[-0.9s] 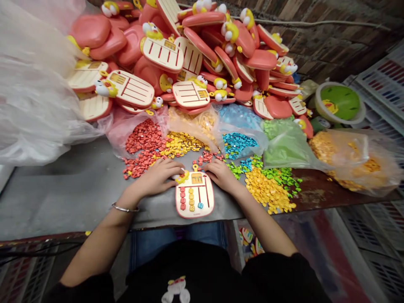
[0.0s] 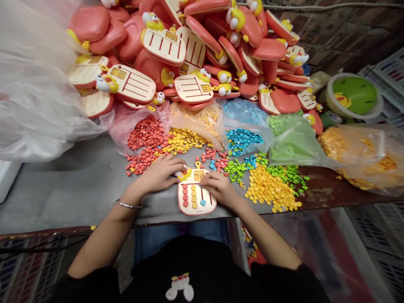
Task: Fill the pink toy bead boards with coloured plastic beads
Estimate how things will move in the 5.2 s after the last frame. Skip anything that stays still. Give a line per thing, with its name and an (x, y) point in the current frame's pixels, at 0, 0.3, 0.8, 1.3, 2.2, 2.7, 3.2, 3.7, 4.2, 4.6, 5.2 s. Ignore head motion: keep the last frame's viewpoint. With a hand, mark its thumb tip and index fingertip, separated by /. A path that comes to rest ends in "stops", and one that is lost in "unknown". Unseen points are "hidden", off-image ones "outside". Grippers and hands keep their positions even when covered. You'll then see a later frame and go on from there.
blue plastic bead: (201, 183) (205, 198) stops
right hand: (205, 185)/(201, 187) (212, 171)/(208, 170) (209, 172)/(207, 172) (205, 183)/(201, 178) (208, 172)/(206, 176) (204, 185)/(200, 181) (225, 169)/(221, 169) (208, 174)/(207, 174) (214, 171)/(210, 172) (218, 179)/(214, 179) (208, 178)/(207, 180)

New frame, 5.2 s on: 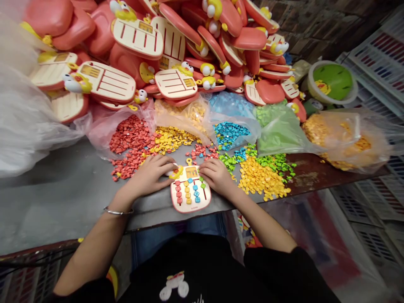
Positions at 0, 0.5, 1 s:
right hand: (198, 174)/(197, 177) (221, 167)/(217, 167) (200, 170)/(197, 173)

